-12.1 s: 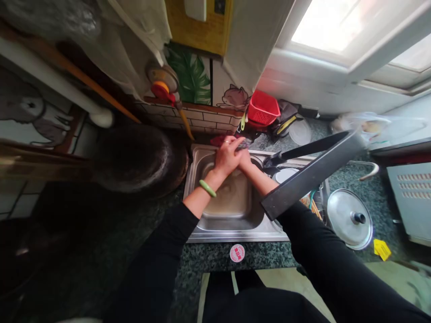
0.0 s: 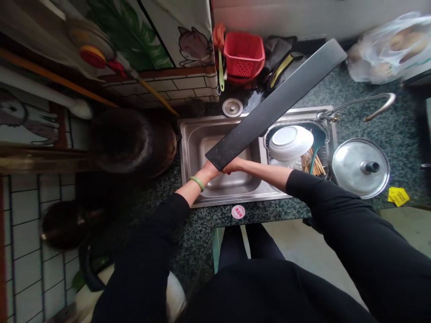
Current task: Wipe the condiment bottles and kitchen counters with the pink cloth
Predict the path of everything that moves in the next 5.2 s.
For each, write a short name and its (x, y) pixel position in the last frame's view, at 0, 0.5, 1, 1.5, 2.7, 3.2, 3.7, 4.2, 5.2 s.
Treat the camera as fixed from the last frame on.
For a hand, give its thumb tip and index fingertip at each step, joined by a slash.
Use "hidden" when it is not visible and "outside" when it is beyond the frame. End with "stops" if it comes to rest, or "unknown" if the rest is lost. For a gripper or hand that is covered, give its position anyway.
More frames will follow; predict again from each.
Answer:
pink cloth: hidden hidden (227, 174) (223, 179) (205, 204) (227, 193) (216, 207) (209, 257) (276, 204)
left hand: (227, 165)/(228, 158) (227, 173)/(227, 171) (235, 178)/(231, 178) (221, 180)/(213, 171) (210, 187)/(209, 190) (187, 205)/(189, 197) (169, 207)/(173, 214) (236, 274)/(229, 261) (296, 233)/(295, 224)

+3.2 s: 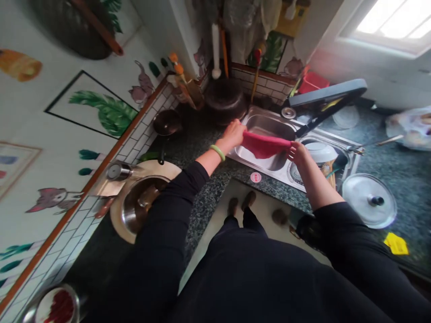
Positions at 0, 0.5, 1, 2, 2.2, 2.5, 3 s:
pink cloth: (265, 145) (259, 144) (235, 172) (286, 185) (307, 196) (331, 206) (338, 223)
left hand: (243, 135)/(246, 133) (236, 130)/(236, 134) (249, 187)/(247, 180) (294, 202)/(296, 197) (316, 215)/(318, 210) (342, 222)/(342, 220) (387, 205)/(389, 198)
right hand: (291, 142)/(292, 144) (287, 139)/(283, 146) (248, 165)/(241, 169) (281, 194)/(280, 187) (302, 207)/(299, 199) (325, 218)/(322, 210) (340, 227)/(336, 217)

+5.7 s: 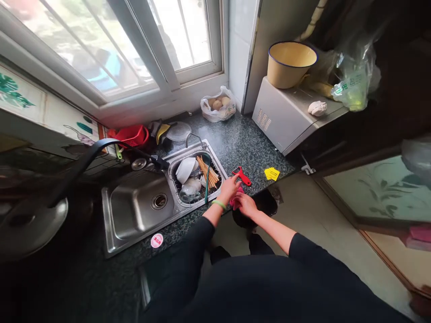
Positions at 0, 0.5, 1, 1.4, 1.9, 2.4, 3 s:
pink cloth: (236, 198) (262, 186) (234, 158) stops
red peeler: (242, 177) (238, 170) (163, 147) (169, 134) (166, 127) hidden hidden
left hand: (240, 182)/(239, 176) (239, 179)/(238, 172) (165, 150)/(161, 151) (172, 134)/(171, 137) (167, 130)/(166, 131) (134, 123)/(127, 118) (180, 137)/(179, 136)
right hand: (239, 206)/(232, 203) (261, 174)/(253, 180) (229, 158)/(229, 154) stops

